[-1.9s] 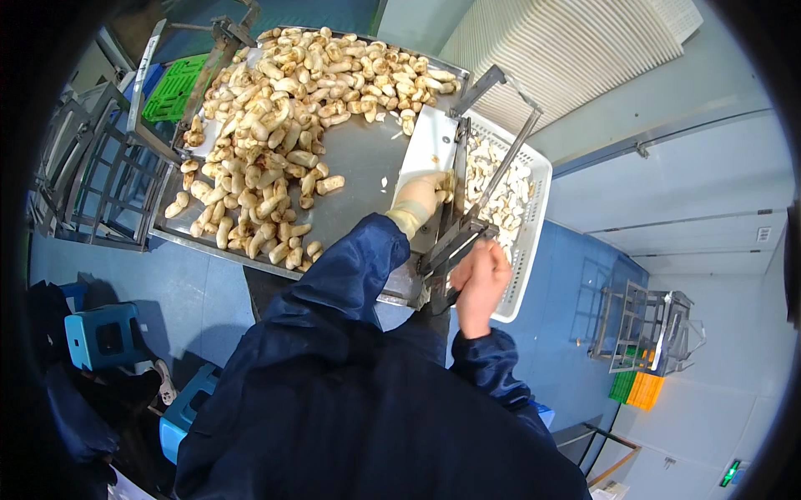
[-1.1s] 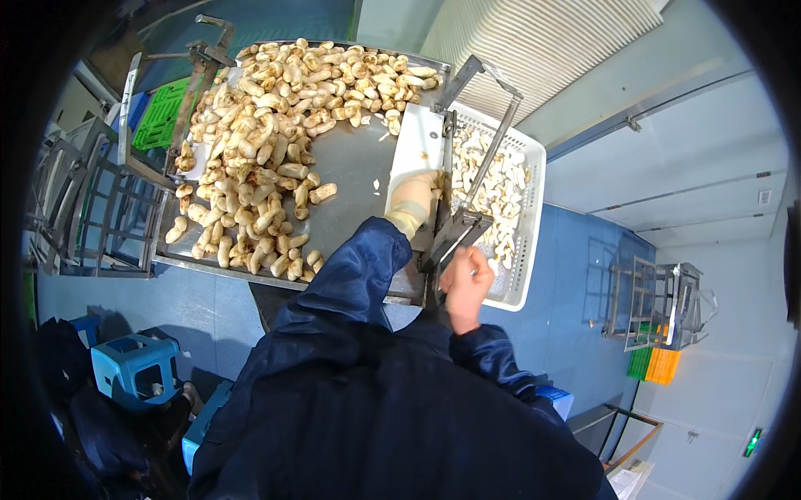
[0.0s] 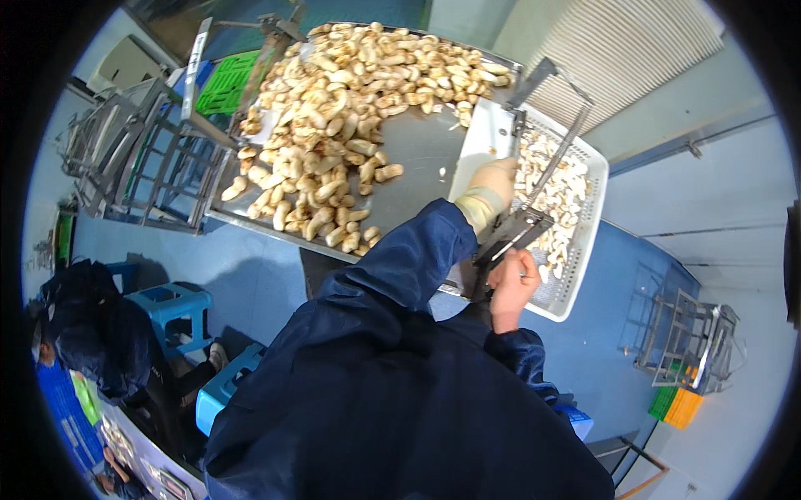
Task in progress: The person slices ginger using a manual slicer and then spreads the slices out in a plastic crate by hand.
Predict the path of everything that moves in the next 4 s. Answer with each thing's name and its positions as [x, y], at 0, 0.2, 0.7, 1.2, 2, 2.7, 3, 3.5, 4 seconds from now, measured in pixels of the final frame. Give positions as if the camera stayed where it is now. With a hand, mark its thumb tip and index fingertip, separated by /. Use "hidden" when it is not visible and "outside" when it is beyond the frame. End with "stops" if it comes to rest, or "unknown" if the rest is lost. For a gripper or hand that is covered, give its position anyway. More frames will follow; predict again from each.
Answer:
metal slicer lever with handle and blade: [516, 236] [501, 233] [500, 251] [506, 232] [517, 238] [512, 238] [515, 235] [517, 234] [510, 236]
pale ginger piece: hidden hidden hidden [498, 167] [502, 178] [498, 177] [498, 178] [530, 164] hidden
pale ginger piece: [389, 171] [389, 171] [389, 171] [389, 171] [389, 171] [389, 171] [389, 171] [389, 171] [367, 150]
left hand: [507, 181]/[512, 166] [432, 173]/[434, 163] [505, 176]/[501, 171] [508, 172]/[509, 178] [492, 179]/[498, 168] [491, 181]/[498, 169] [491, 181]/[495, 168] [520, 168]/[526, 157] [384, 158]/[383, 158]

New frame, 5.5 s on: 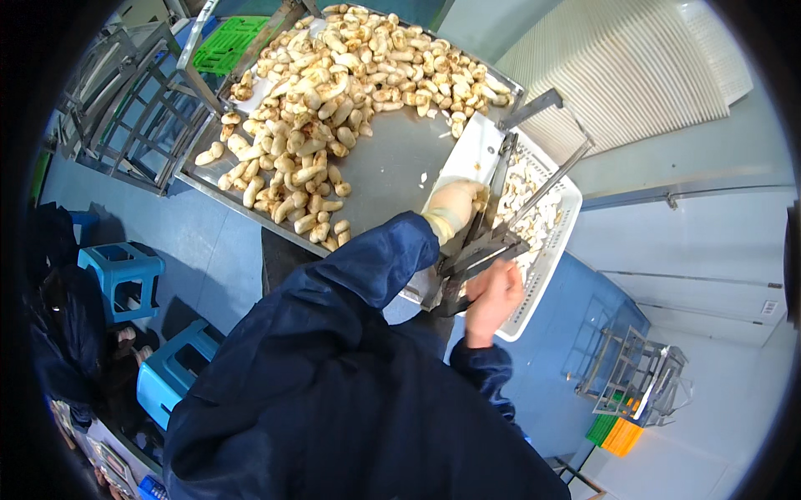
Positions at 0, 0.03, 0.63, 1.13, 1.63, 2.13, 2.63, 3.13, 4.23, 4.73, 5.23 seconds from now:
metal slicer lever with handle and blade: [483, 256] [485, 254] [488, 252] [487, 253] [489, 251] [484, 252] [486, 252] [486, 250] [496, 246] stops
pale ginger piece: hidden hidden hidden hidden hidden hidden [423, 127] [482, 177] [475, 184] stops
left hand: [478, 196]/[476, 196] [481, 195]/[481, 196] [485, 193]/[490, 202] [481, 196]/[488, 194] [481, 198]/[485, 191] [429, 104]/[434, 100] [411, 126]/[416, 117] [481, 178]/[491, 172] [476, 177]/[474, 174] stops
right hand: [496, 262]/[491, 281] [490, 265]/[485, 283] [503, 257]/[494, 277] [485, 266]/[478, 283] [478, 265]/[475, 280] [466, 267]/[462, 285] [469, 269]/[463, 286] [483, 259]/[478, 276] [476, 259]/[471, 269] [490, 248]/[482, 264] [488, 252]/[481, 267]

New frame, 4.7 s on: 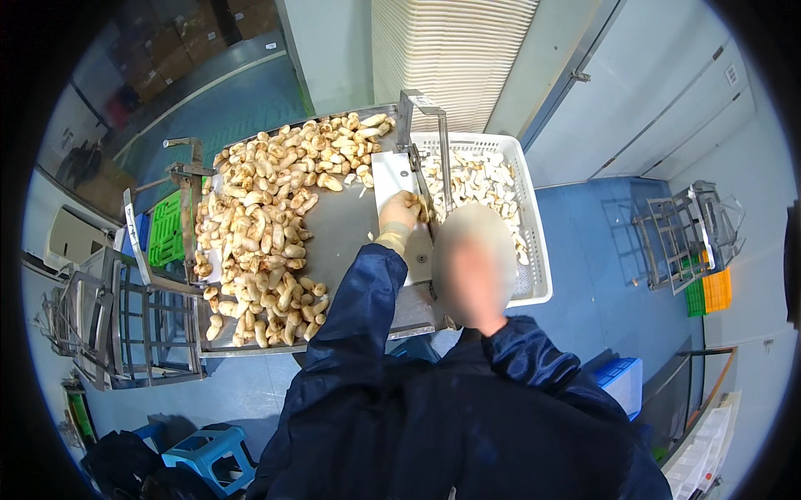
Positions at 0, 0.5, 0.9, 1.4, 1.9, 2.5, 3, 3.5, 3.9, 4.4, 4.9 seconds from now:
metal slicer lever with handle and blade: [453, 244] [451, 246] [461, 248] [455, 255] [452, 253] [453, 255] [459, 254] [452, 262] stops
pale ginger piece: [330, 182] [330, 182] [330, 182] [330, 182] [325, 179] [416, 208] [426, 212] [429, 214] [422, 212] [428, 212] [429, 210]
left hand: [417, 204]/[417, 200] [417, 204]/[415, 201] [418, 204]/[417, 201] [428, 218]/[426, 212] [333, 184]/[332, 177] [417, 212]/[413, 204] [421, 222]/[423, 204] [423, 208]/[431, 209] [418, 210]/[425, 211] [428, 212]/[426, 206] [429, 215]/[428, 208]
right hand: [450, 254]/[454, 270] [449, 259]/[454, 274] [451, 259]/[456, 273] [448, 278]/[453, 288] [446, 277]/[451, 289] [448, 269]/[454, 282] [452, 274]/[458, 286] [463, 263]/[467, 278] [464, 254]/[466, 263] [465, 257]/[464, 270] [459, 271]/[460, 284]

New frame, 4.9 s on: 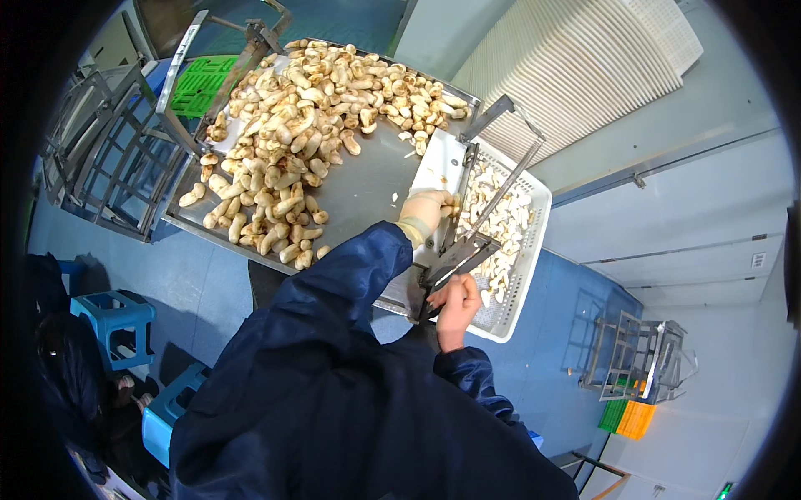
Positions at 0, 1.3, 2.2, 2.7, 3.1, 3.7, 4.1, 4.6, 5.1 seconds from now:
metal slicer lever with handle and blade: [461, 259] [448, 244] [452, 251] [462, 253] stops
pale ginger piece: [452, 205] [435, 195] hidden hidden hidden hidden hidden hidden hidden
pale ginger piece: [350, 142] [350, 142] [343, 129] [443, 195] [446, 200] [452, 204] [453, 202] [453, 205] [450, 208]
left hand: [450, 209]/[452, 203] [448, 193]/[448, 194] [346, 143]/[343, 138] [442, 195]/[435, 182] [444, 211]/[448, 194] [446, 204]/[449, 204] [447, 202]/[451, 204] [446, 211]/[448, 206] [445, 212]/[448, 207]
right hand: [459, 272]/[453, 284] [437, 268]/[440, 273] [431, 272]/[432, 285] [440, 275]/[440, 287] [461, 261]/[459, 275] [450, 271]/[447, 286] [453, 271]/[451, 287] [460, 263]/[458, 276] [466, 261]/[463, 278]

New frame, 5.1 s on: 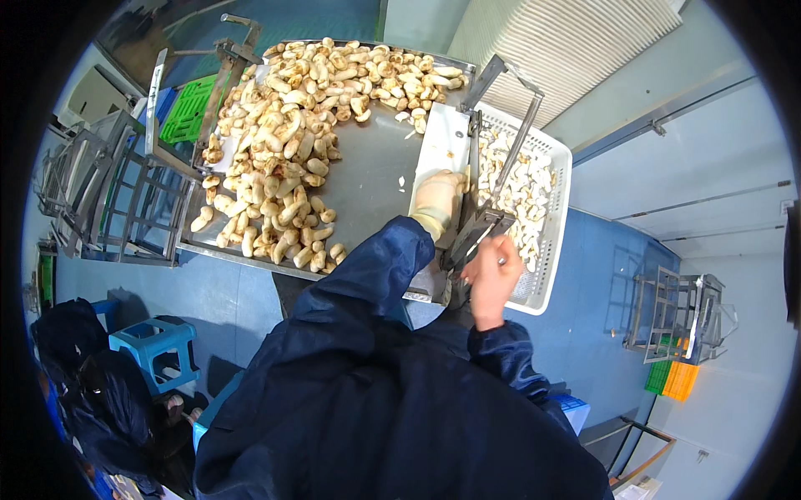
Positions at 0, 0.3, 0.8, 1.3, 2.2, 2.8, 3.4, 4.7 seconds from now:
metal slicer lever with handle and blade: [478, 235] [479, 235] [478, 235] [477, 236] [475, 242] [471, 251] [483, 239] [474, 237]
pale ginger piece: hidden hidden hidden [357, 110] [469, 176] [470, 182] [470, 183] [462, 176]
left hand: [460, 187]/[462, 181] [462, 178]/[464, 169] [428, 135]/[432, 126] [360, 136]/[362, 126] [467, 183]/[467, 177] [463, 188]/[470, 181] [465, 189]/[472, 177] [450, 184]/[458, 165]
right hand: [484, 238]/[483, 257] [466, 255]/[465, 272] [465, 256]/[464, 271] [460, 260]/[462, 273] [475, 252]/[474, 266] [491, 229]/[491, 232] [480, 249]/[479, 265] [479, 236]/[480, 248]

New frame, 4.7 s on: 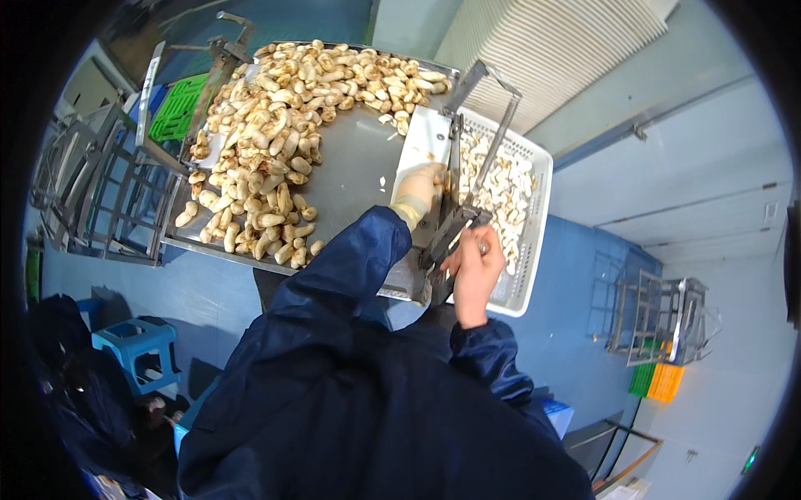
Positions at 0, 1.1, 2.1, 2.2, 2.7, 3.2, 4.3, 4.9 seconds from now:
heap of ginger slices: [498, 190] [498, 190] [477, 204] stops
left hand: [434, 186]/[442, 167] [415, 162]/[417, 138] [420, 164]/[424, 139] [418, 167]/[422, 141] [420, 166]/[424, 141] [418, 167]/[424, 140] [418, 166]/[424, 145] [420, 167]/[423, 146]
right hand: [460, 233]/[461, 246] [477, 236]/[475, 222] [419, 244]/[429, 220] [427, 263]/[430, 239] [473, 280]/[479, 259] [477, 301]/[493, 295] [475, 260]/[489, 245] [442, 238]/[450, 219]

